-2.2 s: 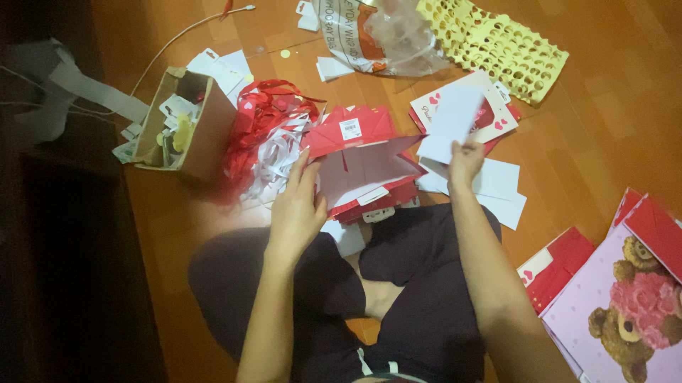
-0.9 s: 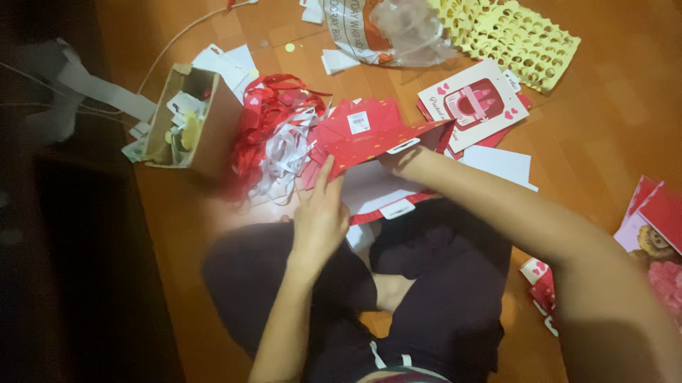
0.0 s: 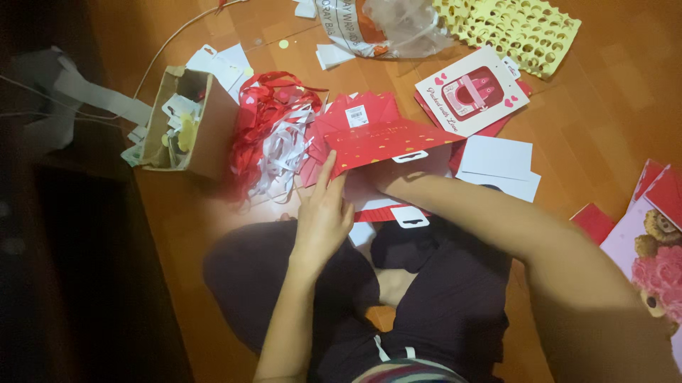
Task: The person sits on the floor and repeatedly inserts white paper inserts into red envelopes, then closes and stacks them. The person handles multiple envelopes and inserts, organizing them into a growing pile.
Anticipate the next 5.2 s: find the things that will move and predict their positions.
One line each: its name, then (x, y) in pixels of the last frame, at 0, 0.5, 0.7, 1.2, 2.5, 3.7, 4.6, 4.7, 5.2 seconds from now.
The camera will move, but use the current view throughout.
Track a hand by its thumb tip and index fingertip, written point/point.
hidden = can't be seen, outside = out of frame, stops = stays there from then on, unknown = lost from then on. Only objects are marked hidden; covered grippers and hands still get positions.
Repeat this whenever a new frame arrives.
red Valentine's paper bag with gold hearts: (392, 165) (372, 148) (377, 146) (360, 145) (381, 141) (372, 115) (474, 100) stops
red Valentine's paper bag with gold hearts: (359, 117) (359, 117) (359, 117) (359, 117) (359, 117) (359, 117) (359, 117) (359, 117) (366, 147)
white card insert: (372, 165) (369, 149) (374, 149) (364, 150) hidden hidden hidden hidden hidden
left hand: (344, 205)/(346, 169) (332, 164)/(309, 129) (321, 160)/(300, 107) (285, 158)/(289, 121) (327, 162)/(313, 129) (342, 151)/(313, 132) (377, 222)/(382, 181) (380, 215)/(381, 189) (374, 187)/(373, 183)
right hand: (350, 177)/(341, 163) (407, 148)/(400, 106) (436, 180)/(462, 78) (432, 186)/(426, 113) (429, 175)/(462, 125) (413, 136)/(420, 122) (459, 118)/(478, 108) (451, 119)/(465, 108) (435, 124)/(429, 120)

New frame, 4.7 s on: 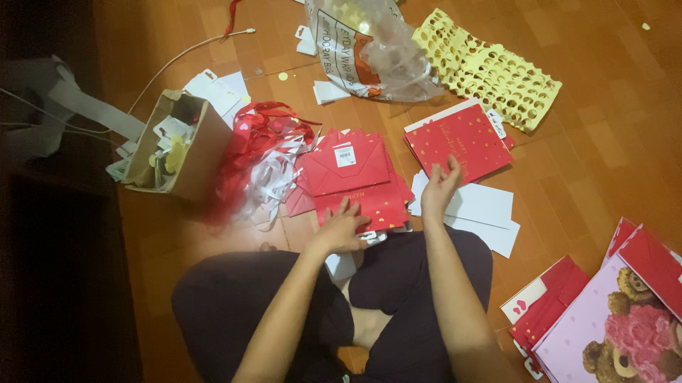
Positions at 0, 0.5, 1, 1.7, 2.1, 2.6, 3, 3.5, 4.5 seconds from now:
red Valentine's paper bag with gold hearts: (354, 186) (352, 183) (351, 182) (347, 171) (375, 171) (368, 179) (361, 176) (373, 191) (369, 196)
left hand: (364, 248)/(367, 221) (360, 219)/(359, 216) (360, 234)/(360, 209) (355, 196)/(353, 191) (375, 228)/(386, 210) (368, 212)/(375, 198) (347, 193)/(346, 188) (346, 189)/(355, 171) (345, 197)/(337, 173)
right hand: (438, 161)/(452, 152) (423, 164)/(418, 159) (398, 172)/(393, 173) (359, 211)/(356, 198) (360, 210)/(359, 203) (358, 215)/(359, 212) (452, 191)/(453, 182) (455, 231)/(472, 190) (461, 228)/(480, 182)

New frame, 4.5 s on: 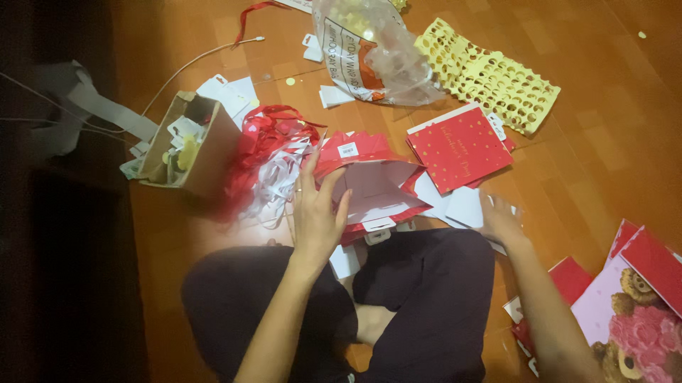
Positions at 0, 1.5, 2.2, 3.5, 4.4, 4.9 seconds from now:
red Valentine's paper bag with gold hearts: (373, 194) (387, 196) (385, 202) (379, 185) (364, 174) (356, 174)
white card insert: (471, 209) (359, 202) hidden hidden hidden hidden
left hand: (349, 194)/(342, 171) (346, 213)/(349, 167) (342, 211)/(346, 168) (351, 205)/(335, 164) (351, 192)/(319, 171) (346, 191)/(316, 165)
right hand: (464, 231)/(482, 186) (385, 209)/(382, 175) (352, 208)/(346, 197) (404, 227)/(462, 161) (379, 190)/(392, 171) (383, 187)/(402, 160)

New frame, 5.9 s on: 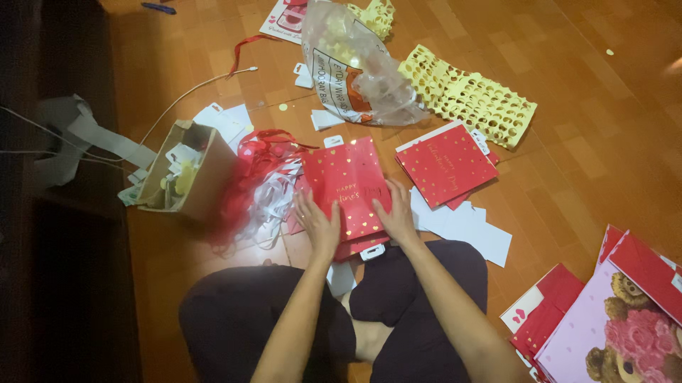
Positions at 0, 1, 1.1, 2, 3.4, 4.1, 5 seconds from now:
red Valentine's paper bag with gold hearts: (347, 189) (455, 156) (447, 164) stops
red Valentine's paper bag with gold hearts: (360, 245) (360, 245) (360, 245) (350, 200) (359, 206) stops
white card insert: (480, 236) (480, 236) (480, 236) (480, 236) (480, 236) (480, 236) (508, 217)
left hand: (336, 202)/(308, 188) (358, 264)/(357, 211) (350, 258)/(358, 211) (346, 212)/(346, 208) (333, 232)/(342, 209) (337, 233)/(349, 211) (340, 227)/(332, 190)
right hand: (373, 200)/(387, 177) (468, 175)/(492, 177) (465, 174)/(483, 178) (361, 226)/(359, 216) (439, 210)/(426, 199) (457, 251)/(482, 209) (498, 241)/(525, 198)

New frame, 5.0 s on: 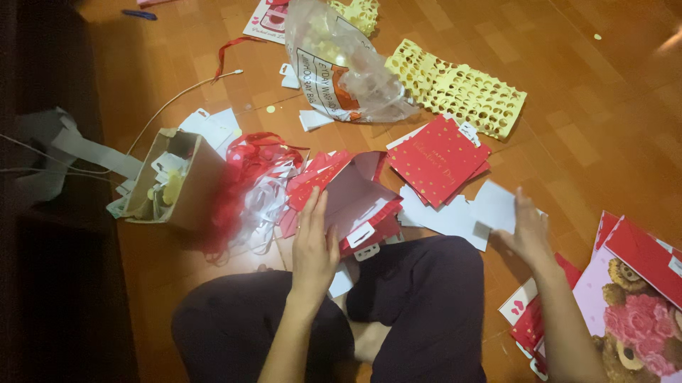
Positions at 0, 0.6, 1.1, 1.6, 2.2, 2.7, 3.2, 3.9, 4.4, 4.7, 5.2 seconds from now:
red Valentine's paper bag with gold hearts: (350, 202) (350, 199) (361, 208) (372, 207) (368, 209) (366, 208) (354, 205) (380, 228) (397, 208) (397, 207) (358, 209)
white card insert: (501, 210) (376, 206) (357, 237) (369, 239) (365, 242) hidden hidden hidden hidden hidden hidden
left hand: (333, 228)/(322, 192) (330, 237)/(324, 190) (339, 240)/(347, 197) (337, 241)/(345, 199) (333, 239)/(343, 196) (331, 244)/(336, 199) (318, 250)/(289, 207) (339, 269)/(320, 217) (353, 229)/(356, 189) (352, 222)/(350, 206) (328, 209)/(310, 192)
right hand: (494, 232)/(519, 189) (375, 241)/(389, 200) (383, 234)/(367, 205) (350, 211)/(344, 201) (339, 211)/(337, 203) (334, 220)/(333, 201) (324, 228)/(320, 208) (345, 236)/(343, 217) (422, 254)/(406, 228) (516, 188)/(491, 164) (384, 199)/(406, 165)

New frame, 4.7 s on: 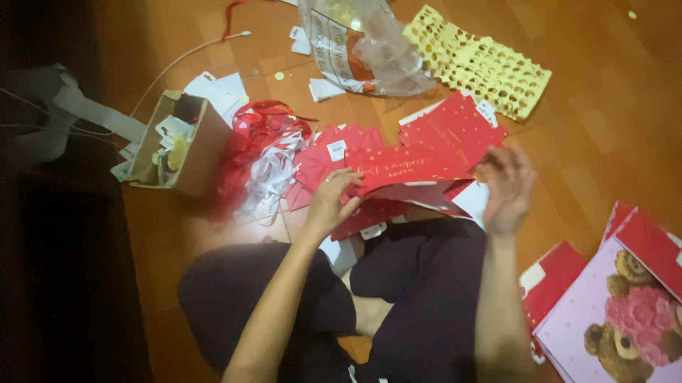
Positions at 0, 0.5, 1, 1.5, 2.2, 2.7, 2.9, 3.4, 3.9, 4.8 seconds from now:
red Valentine's paper bag with gold hearts: (405, 186) (364, 185) (345, 168) (351, 168) (343, 173) (346, 166) (327, 155) (319, 159) (349, 148) (385, 146)
left hand: (358, 199)/(358, 182) (335, 184)/(317, 166) (335, 186)/(293, 175) (349, 188)/(336, 163) (323, 185)/(296, 177) (313, 181)/(311, 186) (297, 178)/(295, 180) (286, 180)/(292, 181) (323, 181)/(301, 162) (370, 195)/(364, 173)
right hand: (533, 173)/(508, 147) (393, 177)/(417, 143) (361, 174)/(390, 149) (351, 187)/(359, 157) (367, 172)/(389, 151) (380, 167)/(387, 169) (372, 177)/(382, 171) (368, 188)/(373, 183) (396, 166)/(398, 159) (397, 165)/(399, 156)

